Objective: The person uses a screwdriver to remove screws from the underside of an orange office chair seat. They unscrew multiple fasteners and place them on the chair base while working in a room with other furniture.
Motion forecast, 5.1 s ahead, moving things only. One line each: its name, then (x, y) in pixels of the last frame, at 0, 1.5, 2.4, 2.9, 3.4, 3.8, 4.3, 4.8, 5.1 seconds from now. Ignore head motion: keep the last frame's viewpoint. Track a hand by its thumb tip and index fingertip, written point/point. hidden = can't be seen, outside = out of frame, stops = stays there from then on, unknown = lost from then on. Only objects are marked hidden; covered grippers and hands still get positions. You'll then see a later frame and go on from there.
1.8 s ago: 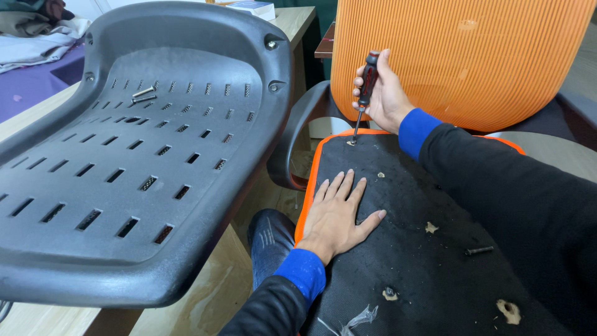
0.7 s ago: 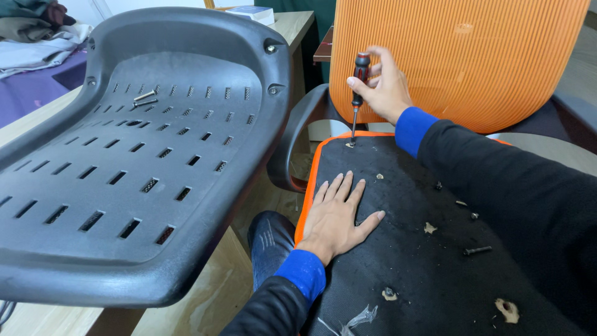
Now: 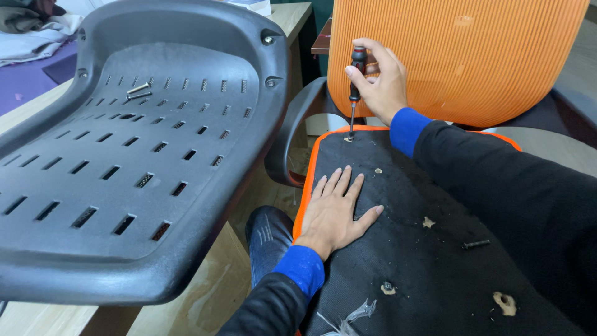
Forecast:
right hand: (351, 71)/(355, 47) (390, 46)/(371, 58) (388, 42)/(364, 64) (386, 39)/(355, 68) (377, 47)/(356, 64) (386, 45)/(359, 68) (385, 46)/(360, 68) (393, 43)/(362, 69) (392, 46)/(361, 68)

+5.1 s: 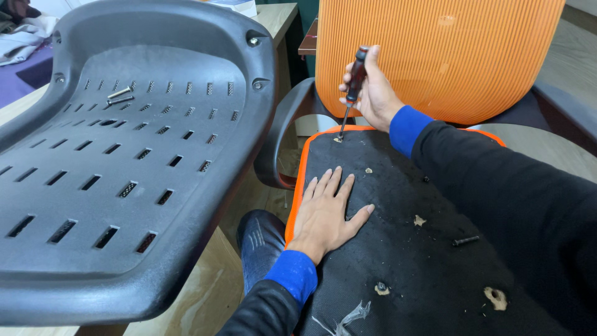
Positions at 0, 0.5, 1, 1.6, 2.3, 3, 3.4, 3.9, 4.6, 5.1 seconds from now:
right hand: (378, 46)/(349, 68) (358, 54)/(344, 67) (349, 60)/(344, 68) (367, 54)/(348, 68) (382, 49)/(357, 70) (381, 47)/(354, 69) (380, 48)/(355, 69) (375, 46)/(349, 66) (381, 47)/(354, 68) (387, 47)/(356, 69)

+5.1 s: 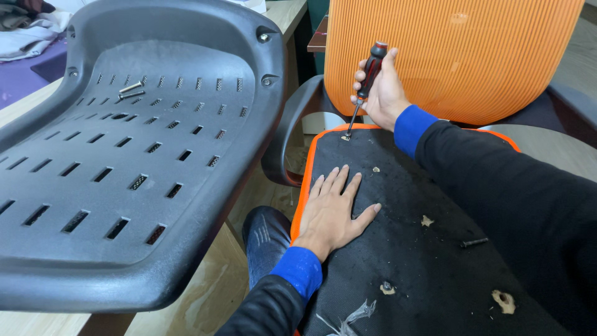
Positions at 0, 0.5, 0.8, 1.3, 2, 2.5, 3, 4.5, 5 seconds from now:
black and red screwdriver: (367, 84) (364, 83) (364, 84) (367, 84) (359, 83) (367, 85) (364, 96) (411, 146) (410, 145)
short dark screw: (348, 134) (348, 134) (348, 134) (349, 134) (348, 134) (348, 135) (356, 153) (475, 160) (475, 160)
left hand: (377, 208)/(356, 173) (377, 207)/(356, 173) (377, 206)/(356, 173) (377, 208)/(356, 173) (376, 207)/(356, 174) (376, 206)/(354, 174) (377, 206)/(355, 173) (342, 136)/(347, 132) (355, 134)/(340, 133)
right hand: (398, 45)/(366, 67) (394, 44)/(366, 64) (396, 44)/(368, 65) (397, 42)/(368, 64) (383, 44)/(356, 68) (385, 47)/(367, 68) (375, 62)/(364, 85) (388, 148)/(401, 142) (387, 147)/(401, 142)

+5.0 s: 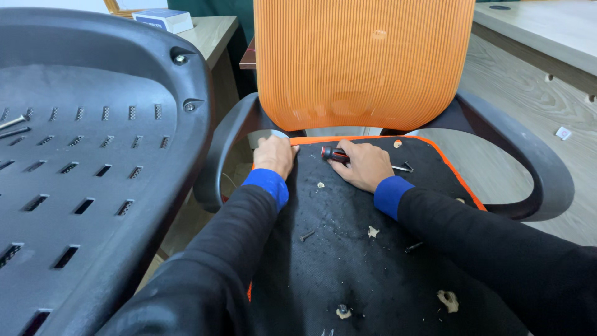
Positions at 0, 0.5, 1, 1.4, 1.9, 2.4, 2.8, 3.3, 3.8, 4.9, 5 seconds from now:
black and red screwdriver: (351, 158) (352, 158) (352, 159) (351, 159) (350, 160) (351, 158) (352, 159) (353, 160) (360, 165) (406, 153) (411, 155)
left hand: (299, 149)/(285, 149) (289, 151)/(288, 149) (288, 154)/(291, 146) (300, 155)/(289, 144) (297, 151)/(292, 144) (300, 150)/(286, 144) (294, 153)/(296, 147) (301, 143)/(287, 147) (333, 197)/(318, 201) (393, 213)/(385, 210) (393, 214)/(384, 215)
right hand: (330, 161)/(342, 154) (330, 162)/(341, 155) (330, 162)/(342, 156) (331, 162)/(343, 156) (330, 162)/(342, 156) (330, 162)/(342, 156) (331, 163)/(343, 157) (332, 163)/(344, 157) (338, 166)/(352, 163) (413, 118)/(404, 131) (420, 120)/(410, 132)

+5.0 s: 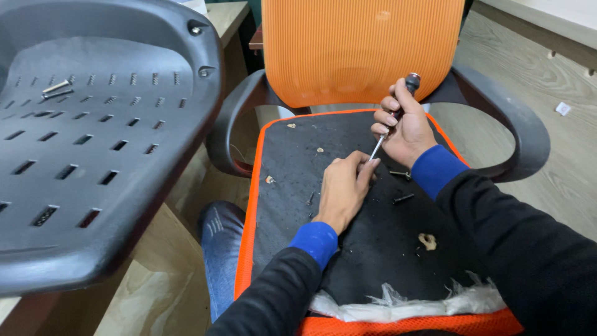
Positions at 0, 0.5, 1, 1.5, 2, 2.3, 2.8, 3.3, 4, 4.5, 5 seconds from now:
black and red screwdriver: (396, 114) (430, 147) (439, 162) (431, 169) (433, 172) (433, 174) (435, 177) (431, 174) (425, 153) (353, 170) (363, 171)
left hand: (377, 162)/(371, 166) (377, 175)/(371, 166) (376, 250)/(360, 211) (367, 247)/(354, 216) (352, 251)/(346, 231) (343, 282)/(341, 251) (341, 283)/(340, 260) (337, 267)/(332, 245) (337, 252)/(335, 242) (334, 248)/(324, 230) (336, 249)/(327, 239)
right hand: (404, 81)/(395, 93) (464, 120)/(442, 128) (479, 136)/(451, 143) (464, 143)/(442, 151) (461, 151)/(441, 157) (460, 152)/(441, 159) (461, 152)/(441, 160) (459, 148)/(437, 157) (463, 120)/(433, 128) (381, 142)/(349, 143) (364, 160)/(355, 147)

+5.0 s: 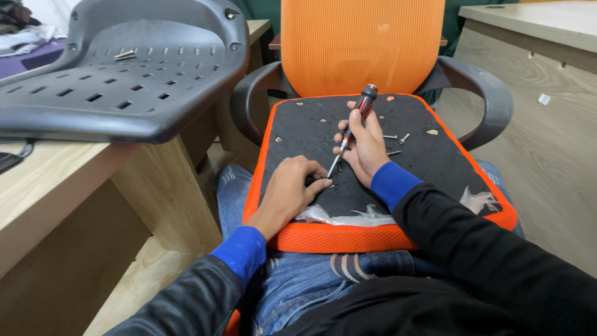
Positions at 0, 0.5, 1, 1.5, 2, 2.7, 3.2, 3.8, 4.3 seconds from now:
black and red screwdriver: (355, 124) (360, 120) (360, 120) (355, 124) (359, 121) (359, 121) (357, 122) (350, 120) (337, 118)
left hand: (329, 184)/(322, 177) (329, 184)/(323, 178) (328, 186)/(327, 178) (330, 185)/(329, 176) (327, 185)/(328, 175) (318, 180)/(325, 172) (318, 182)/(327, 174) (324, 185)/(326, 175) (329, 183)/(325, 175)
right hand: (356, 111)/(349, 105) (360, 108)/(356, 102) (370, 104)/(354, 99) (364, 106)/(350, 102) (367, 106)/(353, 105) (368, 105)/(354, 105) (365, 106)/(351, 105) (366, 100)/(344, 111) (355, 101)/(333, 115)

